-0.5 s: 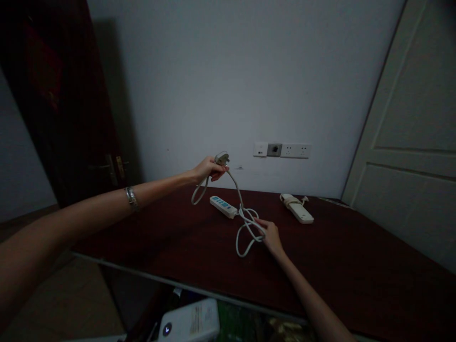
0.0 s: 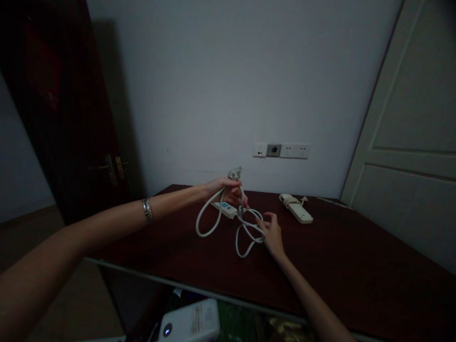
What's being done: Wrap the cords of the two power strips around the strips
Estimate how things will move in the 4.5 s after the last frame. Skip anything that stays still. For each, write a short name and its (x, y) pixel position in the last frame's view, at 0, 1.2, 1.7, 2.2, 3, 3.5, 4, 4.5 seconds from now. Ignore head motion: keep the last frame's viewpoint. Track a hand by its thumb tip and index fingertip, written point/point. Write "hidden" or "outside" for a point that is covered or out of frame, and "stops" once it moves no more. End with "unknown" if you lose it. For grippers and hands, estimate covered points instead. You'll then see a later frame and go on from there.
white power strip with blue sockets and cord: (225, 209) (223, 206) (224, 206) (223, 206) (224, 208) (217, 202) (217, 201) (224, 206)
left hand: (241, 184)/(232, 194) (223, 82)/(228, 98) unknown
right hand: (258, 218)/(263, 212) (251, 231)/(249, 231) (254, 233)/(253, 234) (255, 233)/(253, 234) (256, 186)/(251, 187) (234, 216)/(239, 202) (243, 222)/(240, 220) (272, 175)/(273, 170)

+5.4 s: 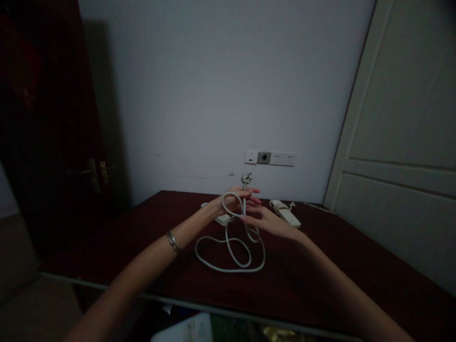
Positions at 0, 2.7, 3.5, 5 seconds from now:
white power strip with blue sockets and cord: (221, 218) (219, 217) (211, 211) (215, 213)
left hand: (253, 191)/(257, 192) (233, 196)/(233, 204) (242, 227)/(238, 230) (213, 219)/(218, 211)
right hand: (241, 218)/(238, 217) (257, 208)/(254, 210) (275, 225)/(273, 229) (293, 198)/(285, 199)

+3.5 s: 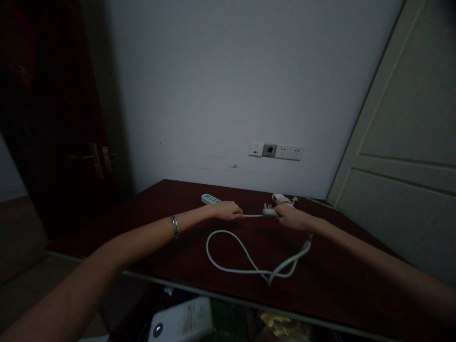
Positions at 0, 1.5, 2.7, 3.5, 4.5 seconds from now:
white power strip with blue sockets and cord: (213, 201) (217, 204) (215, 171) (229, 172) (232, 197)
left hand: (244, 218)/(239, 221) (215, 209)/(220, 202) (222, 165)/(216, 161) (233, 182)/(232, 168) (229, 208)/(238, 192)
right hand: (278, 218)/(275, 222) (299, 192)/(290, 192) (279, 220)/(272, 220) (254, 258)/(247, 260) unknown

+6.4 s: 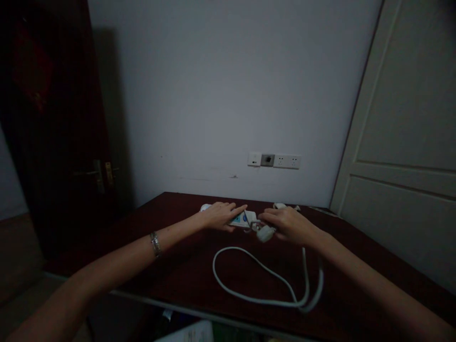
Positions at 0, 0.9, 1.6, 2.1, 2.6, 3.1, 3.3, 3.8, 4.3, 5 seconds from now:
white power strip with blue sockets and cord: (235, 219) (237, 221) (238, 223) (226, 189) (222, 186) (249, 220) (254, 220) (244, 182) (231, 179) (256, 215)
left hand: (234, 230)/(246, 206) (237, 235)/(242, 217) (237, 236)/(243, 215) (234, 192)/(227, 183) (226, 192)/(222, 184) (246, 232)/(254, 214) (252, 234)/(260, 215) (250, 188)/(247, 173) (235, 185)/(231, 176) (256, 227)/(261, 217)

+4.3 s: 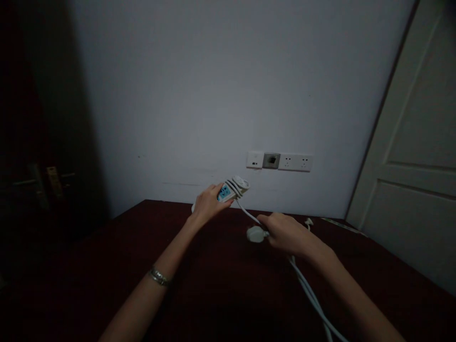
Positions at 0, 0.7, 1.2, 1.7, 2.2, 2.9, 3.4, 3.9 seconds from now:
white power strip with blue sockets and cord: (224, 193) (265, 262) (267, 242) (262, 237) (251, 216) (224, 198) (242, 226) (277, 263)
left hand: (231, 201)/(225, 186) (265, 286)/(272, 260) (269, 266)/(278, 230) (265, 259)/(275, 220) (256, 233)/(256, 200) (229, 206)/(224, 188) (243, 238)/(247, 214) (276, 286)/(274, 247)
right hand: (268, 232)/(261, 231) (283, 242)/(290, 244) (277, 221)/(272, 224) (268, 219)/(264, 222) (265, 217)/(270, 223) (259, 248)/(250, 241) (282, 238)/(275, 242) (288, 237)/(291, 239)

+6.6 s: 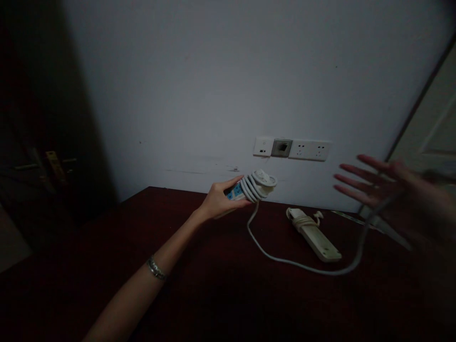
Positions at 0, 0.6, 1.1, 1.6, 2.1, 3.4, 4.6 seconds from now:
white power strip with blue sockets and cord: (239, 191) (227, 181) (217, 179) (226, 192) (271, 244) (261, 223) (264, 194)
left hand: (248, 203)/(244, 176) (241, 186)/(234, 167) (225, 175)/(218, 168) (236, 197)/(234, 185) (265, 264)/(282, 233) (254, 235)/(267, 193) (251, 215)/(243, 193)

